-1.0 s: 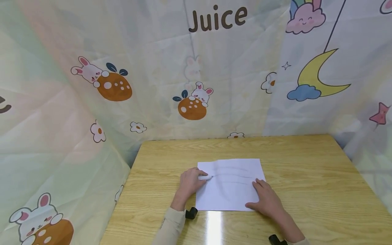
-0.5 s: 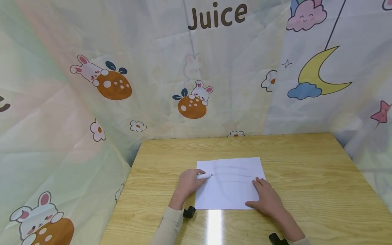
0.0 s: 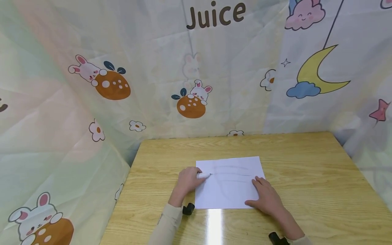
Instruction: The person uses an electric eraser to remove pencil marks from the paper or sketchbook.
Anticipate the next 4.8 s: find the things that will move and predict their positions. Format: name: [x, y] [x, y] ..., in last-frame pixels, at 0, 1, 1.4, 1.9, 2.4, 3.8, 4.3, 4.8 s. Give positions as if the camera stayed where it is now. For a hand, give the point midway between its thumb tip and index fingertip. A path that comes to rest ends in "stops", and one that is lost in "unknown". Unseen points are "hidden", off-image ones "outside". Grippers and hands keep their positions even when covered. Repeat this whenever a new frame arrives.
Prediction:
white electric eraser: [202, 176] [203, 174] [204, 174] [204, 174] [206, 173] [204, 173] [209, 173] [211, 172]
left hand: [205, 177] [206, 177] [206, 177] [207, 176] [208, 175] [208, 176] [211, 175] [213, 175]

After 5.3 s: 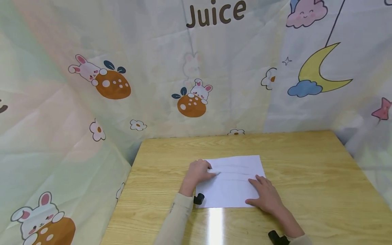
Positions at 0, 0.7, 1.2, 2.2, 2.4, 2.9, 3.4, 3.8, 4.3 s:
white electric eraser: [212, 171] [211, 171] [214, 170] [219, 170] [217, 169] [217, 170] [219, 169] stops
left hand: [214, 174] [214, 174] [218, 173] [222, 172] [221, 173] [221, 173] [223, 173] stops

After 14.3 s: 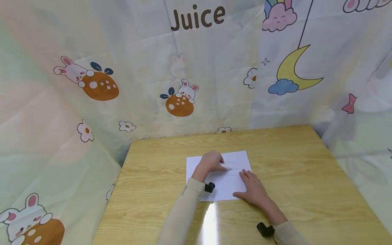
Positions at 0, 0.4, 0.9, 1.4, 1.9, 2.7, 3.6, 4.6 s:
white electric eraser: [224, 165] [224, 166] [226, 165] [230, 165] [230, 165] [229, 165] [229, 165] [203, 173]
left hand: [227, 169] [228, 169] [230, 169] [232, 168] [232, 168] [232, 168] [232, 168] [207, 176]

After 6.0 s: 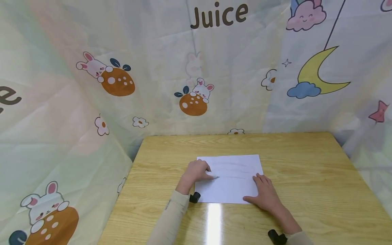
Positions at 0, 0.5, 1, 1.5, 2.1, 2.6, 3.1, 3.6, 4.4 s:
white electric eraser: [211, 174] [212, 174] [217, 174] [215, 173] [214, 173] [217, 173] [216, 173] [219, 174] [223, 173]
left hand: [214, 178] [216, 178] [219, 178] [219, 178] [218, 178] [221, 177] [220, 178] [222, 177] [225, 177]

